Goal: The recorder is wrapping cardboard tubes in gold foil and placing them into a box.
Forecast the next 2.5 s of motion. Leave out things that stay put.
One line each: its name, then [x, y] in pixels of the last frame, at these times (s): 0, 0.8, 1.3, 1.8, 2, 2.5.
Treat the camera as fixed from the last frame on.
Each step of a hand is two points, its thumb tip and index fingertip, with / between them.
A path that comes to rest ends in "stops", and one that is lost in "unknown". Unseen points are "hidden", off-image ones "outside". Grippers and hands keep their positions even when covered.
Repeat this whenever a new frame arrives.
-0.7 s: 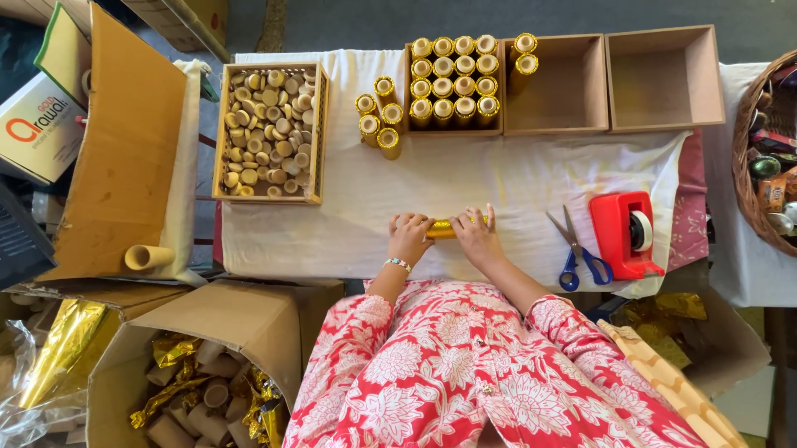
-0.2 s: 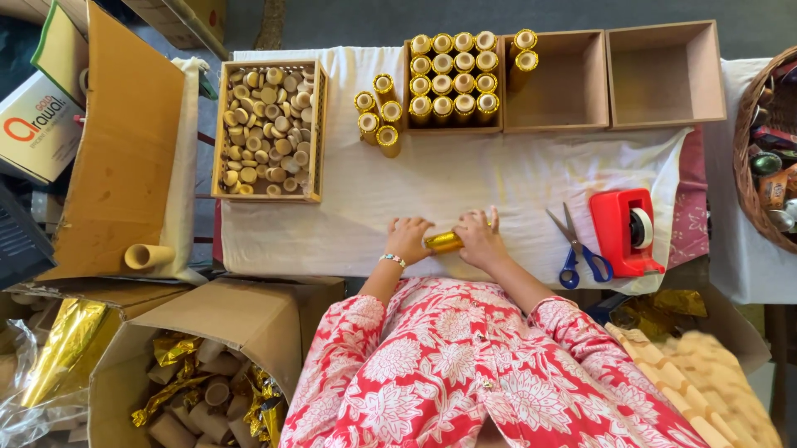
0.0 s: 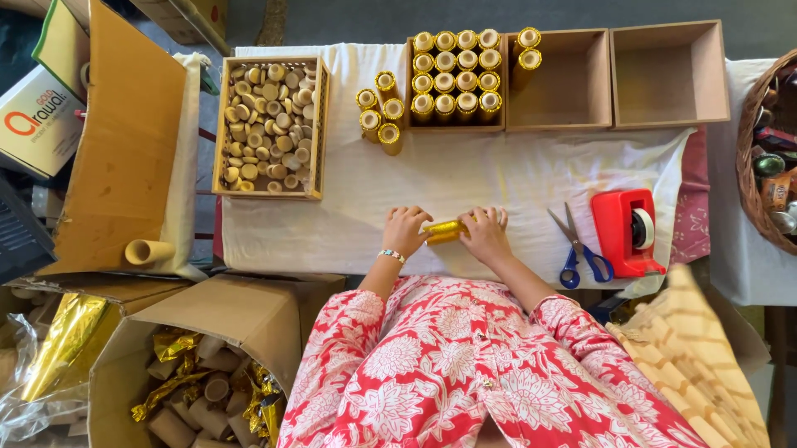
gold foil-wrapped cardboard tube: [445, 230] [450, 219] [454, 215] [463, 211] [463, 210] [449, 217]
left hand: [430, 235]/[431, 221] [431, 231]/[435, 214] [434, 233]/[435, 218] [451, 231]/[449, 200] [443, 228]/[447, 208] [453, 232]/[448, 208]
right hand: [461, 233]/[460, 220] [468, 226]/[460, 203] [471, 229]/[462, 212] [479, 224]/[482, 215] [490, 221]/[495, 213] [499, 221]/[503, 216]

